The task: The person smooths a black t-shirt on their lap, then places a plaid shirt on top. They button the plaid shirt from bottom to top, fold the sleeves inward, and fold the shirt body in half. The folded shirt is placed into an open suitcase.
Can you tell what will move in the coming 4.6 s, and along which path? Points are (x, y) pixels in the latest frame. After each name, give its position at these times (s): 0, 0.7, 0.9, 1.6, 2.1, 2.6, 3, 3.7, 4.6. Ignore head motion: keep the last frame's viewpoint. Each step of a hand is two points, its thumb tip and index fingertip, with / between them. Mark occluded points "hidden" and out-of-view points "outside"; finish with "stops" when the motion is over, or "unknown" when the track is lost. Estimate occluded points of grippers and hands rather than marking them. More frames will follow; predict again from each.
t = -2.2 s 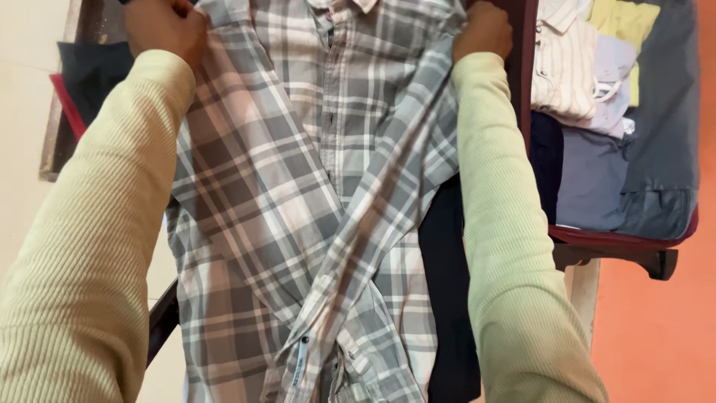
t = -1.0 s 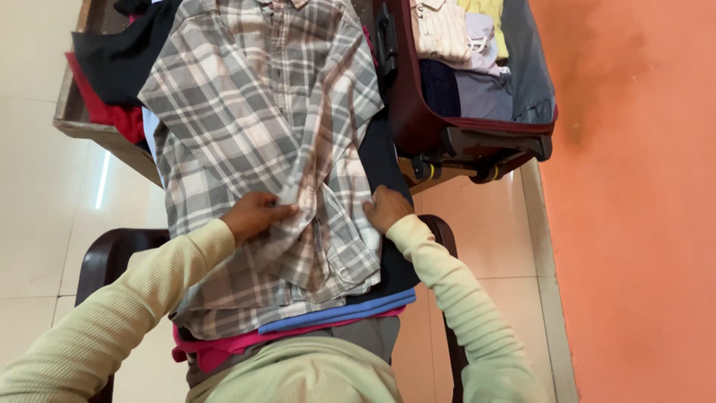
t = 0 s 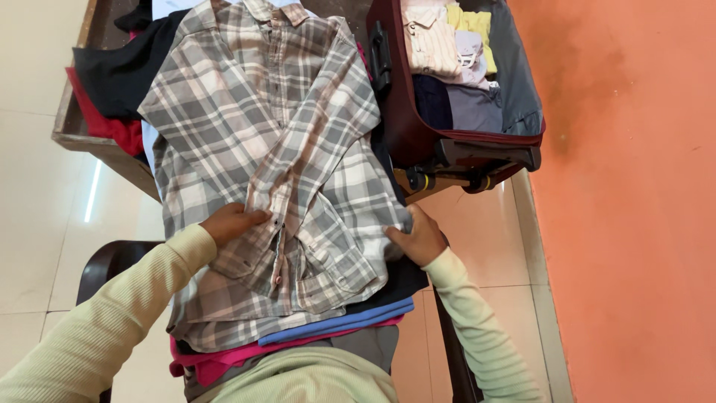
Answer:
left hand: (267, 214)/(261, 223) (246, 228)/(226, 241) (244, 240)/(237, 231) (267, 255)/(252, 242) (226, 312)/(208, 291) (181, 325)/(184, 309) (168, 326)/(169, 311) (217, 317)/(230, 291) (283, 310)/(286, 294)
right hand: (386, 229)/(397, 216) (355, 259)/(363, 238) (350, 264)/(361, 245) (358, 263)/(369, 242) (377, 241)/(382, 218) (400, 236)/(409, 229) (412, 251)/(422, 227) (345, 261)/(344, 252) (342, 280)/(330, 262)

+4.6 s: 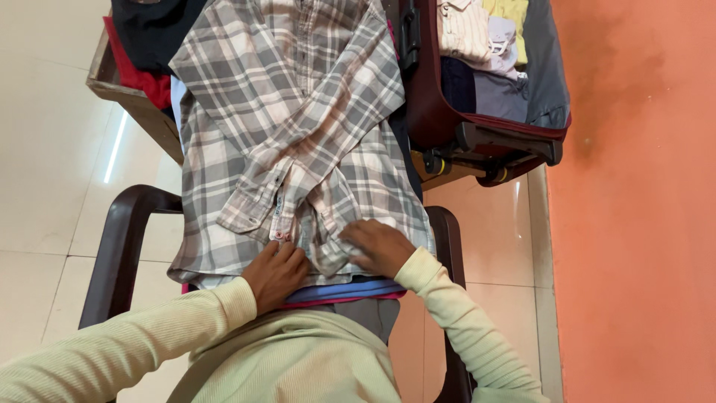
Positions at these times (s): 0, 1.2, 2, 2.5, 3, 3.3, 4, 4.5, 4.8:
left hand: (293, 278)/(298, 263) (281, 249)/(291, 211) (240, 223)/(233, 199) (240, 201)/(246, 209) (249, 245)/(255, 233) (239, 226)/(229, 227) (299, 241)/(297, 195) (311, 180)/(311, 151) (320, 153)/(319, 118)
right hand: (354, 254)/(344, 235) (359, 257)/(355, 236) (361, 253)/(358, 235) (361, 253)/(358, 236) (369, 247)/(373, 223) (369, 247)/(370, 221) (349, 244)/(353, 204) (354, 201)/(356, 182) (344, 170)/(354, 143)

